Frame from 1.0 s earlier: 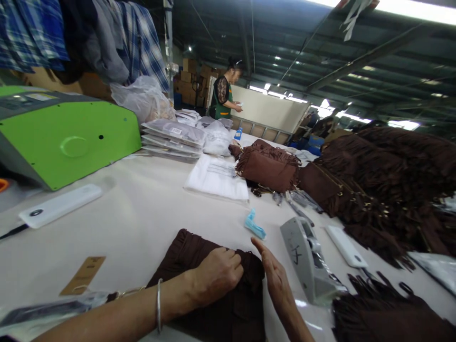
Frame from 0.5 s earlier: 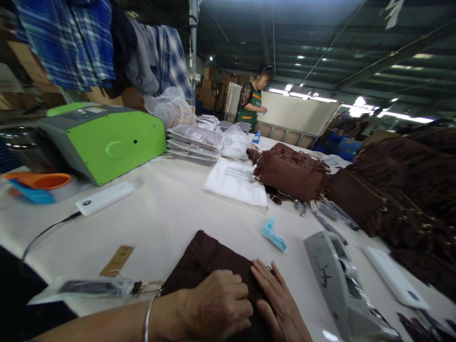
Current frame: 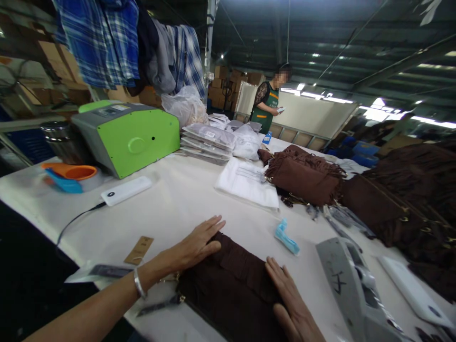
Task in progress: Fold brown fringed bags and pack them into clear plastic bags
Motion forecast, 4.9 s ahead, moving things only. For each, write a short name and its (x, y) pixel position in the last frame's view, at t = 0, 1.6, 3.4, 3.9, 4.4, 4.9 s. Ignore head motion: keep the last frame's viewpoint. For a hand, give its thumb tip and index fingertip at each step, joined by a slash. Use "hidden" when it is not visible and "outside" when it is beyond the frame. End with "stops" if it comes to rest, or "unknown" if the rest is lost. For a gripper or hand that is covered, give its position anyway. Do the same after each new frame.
brown fringed bag: (232, 290) (237, 284) (246, 295) stops
brown cardboard hang tag: (139, 250) (139, 250) (139, 250) (153, 273) (116, 306) outside
plastic-wrapped strap with gold clasp: (103, 273) (135, 276) (205, 331) (210, 325) (205, 333) (204, 336)
left hand: (220, 247)/(225, 223) (129, 262)/(145, 252) unknown
right hand: (273, 300)/(270, 264) (249, 311)/(251, 281) outside outside/(209, 337) outside outside

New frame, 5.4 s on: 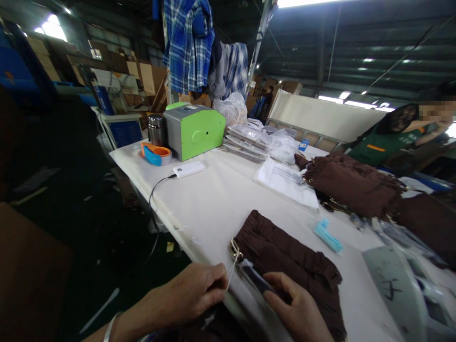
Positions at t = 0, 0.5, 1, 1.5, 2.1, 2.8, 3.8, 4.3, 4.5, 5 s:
brown cardboard hang tag: (192, 240) (203, 235) (216, 221) (208, 226) (210, 280) (240, 277) (283, 268) (279, 268) (277, 268) (273, 267)
plastic-wrapped strap with gold clasp: (259, 281) (263, 281) (264, 282) (262, 281) (264, 281) (265, 285) (254, 267) (252, 266) stops
left hand: (221, 296)/(222, 295) (201, 243)/(209, 240) (212, 221)/(216, 225) (205, 227)/(208, 230) (207, 288)/(213, 288) (252, 299)/(255, 301) (240, 250)/(241, 257) unknown
right hand: (269, 293)/(262, 281) (272, 292)/(267, 282) (271, 296)/(267, 286) (272, 295)/(268, 285) (272, 293)/(269, 285) (266, 299)/(261, 273) (275, 276)/(271, 281) unknown

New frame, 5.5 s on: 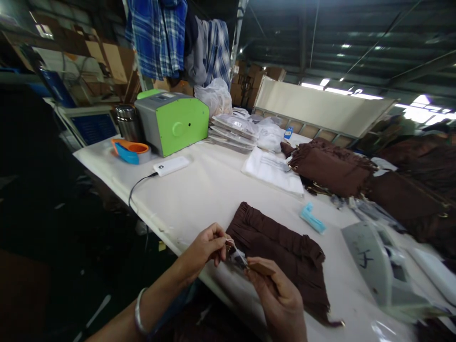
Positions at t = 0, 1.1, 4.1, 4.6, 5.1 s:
brown cardboard hang tag: (261, 270) (241, 244) hidden hidden (208, 215)
plastic-wrapped strap with gold clasp: (237, 261) (231, 299) hidden hidden (234, 268)
left hand: (231, 237)/(227, 241) (226, 231)/(223, 225) unknown
right hand: (253, 273)/(248, 268) (244, 252)/(238, 250) unknown

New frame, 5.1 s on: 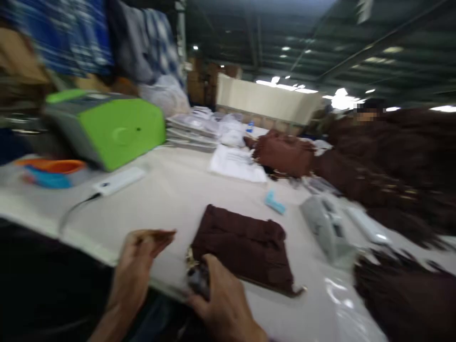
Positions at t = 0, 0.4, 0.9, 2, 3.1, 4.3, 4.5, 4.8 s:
brown cardboard hang tag: (158, 234) (142, 242) (166, 327) (209, 280) hidden (198, 296) (204, 301) (212, 299)
plastic-wrapped strap with gold clasp: (199, 281) (207, 279) (210, 280) hidden (205, 271) (192, 321) (188, 330) outside
left hand: (150, 239)/(150, 239) (141, 240)/(143, 239) (172, 327)/(171, 311) (211, 276)/(213, 275) (193, 266)/(190, 290) (185, 270)/(184, 259) (178, 269)/(184, 254) (178, 261)/(182, 251)
right hand: (194, 300)/(200, 263) (211, 284)/(203, 266) (214, 278)/(207, 280) (209, 283)/(207, 301) (201, 283)/(204, 293) (192, 267)/(194, 277) (193, 268)/(194, 278) (202, 259)/(202, 266)

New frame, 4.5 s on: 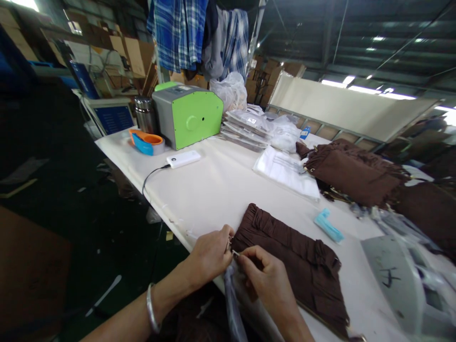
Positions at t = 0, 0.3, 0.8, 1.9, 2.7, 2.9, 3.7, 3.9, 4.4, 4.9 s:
brown cardboard hang tag: (249, 288) (255, 289) (258, 295) (252, 293) (251, 296) (252, 296) (258, 294) (258, 286) hidden hidden
plastic-wrapped strap with gold clasp: (233, 304) (193, 303) (169, 287) (174, 283) (178, 269) (185, 264) (183, 278) stops
left hand: (225, 247)/(231, 237) (227, 241)/(230, 233) (230, 245)/(229, 244) (226, 234)/(227, 247) (223, 239)/(228, 244) (222, 244)/(229, 245) (221, 226)/(223, 226) (223, 219)/(221, 218) (221, 231)/(223, 233) (214, 235)/(217, 235)
right hand: (242, 253)/(240, 263) (250, 248)/(247, 255) (245, 246)/(240, 251) (234, 239)/(234, 246) (237, 242)/(233, 247) (236, 243)/(232, 248) (239, 246)/(231, 239) (240, 250)/(231, 237) (231, 234)/(225, 233) (231, 233)/(225, 237)

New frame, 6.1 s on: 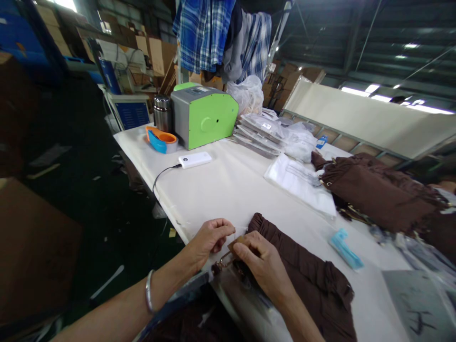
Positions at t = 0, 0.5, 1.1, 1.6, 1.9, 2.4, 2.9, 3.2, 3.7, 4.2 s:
brown cardboard hang tag: (239, 244) (240, 239) (242, 213) (261, 231) (261, 225) (274, 211) stops
plastic-wrapped strap with gold clasp: (185, 293) (185, 293) (185, 293) (185, 293) (200, 284) (198, 305) (278, 287) (268, 285) (275, 269) (280, 274)
left hand: (235, 229)/(231, 233) (235, 246)/(236, 231) (238, 215)/(237, 218) (222, 243)/(219, 249) (209, 290)/(207, 291) (214, 296)/(218, 274) (280, 297)/(274, 267) (252, 278)/(257, 258) (264, 297)/(271, 276) (264, 254)/(267, 253)
right hand: (235, 244)/(242, 259) (242, 238)/(243, 251) (262, 229)/(255, 225) (265, 226)/(261, 223) (266, 221)/(265, 213) (260, 281)/(258, 281) (280, 259)/(275, 254) (292, 310)/(291, 305) (295, 296)/(293, 297) (294, 301)/(288, 298)

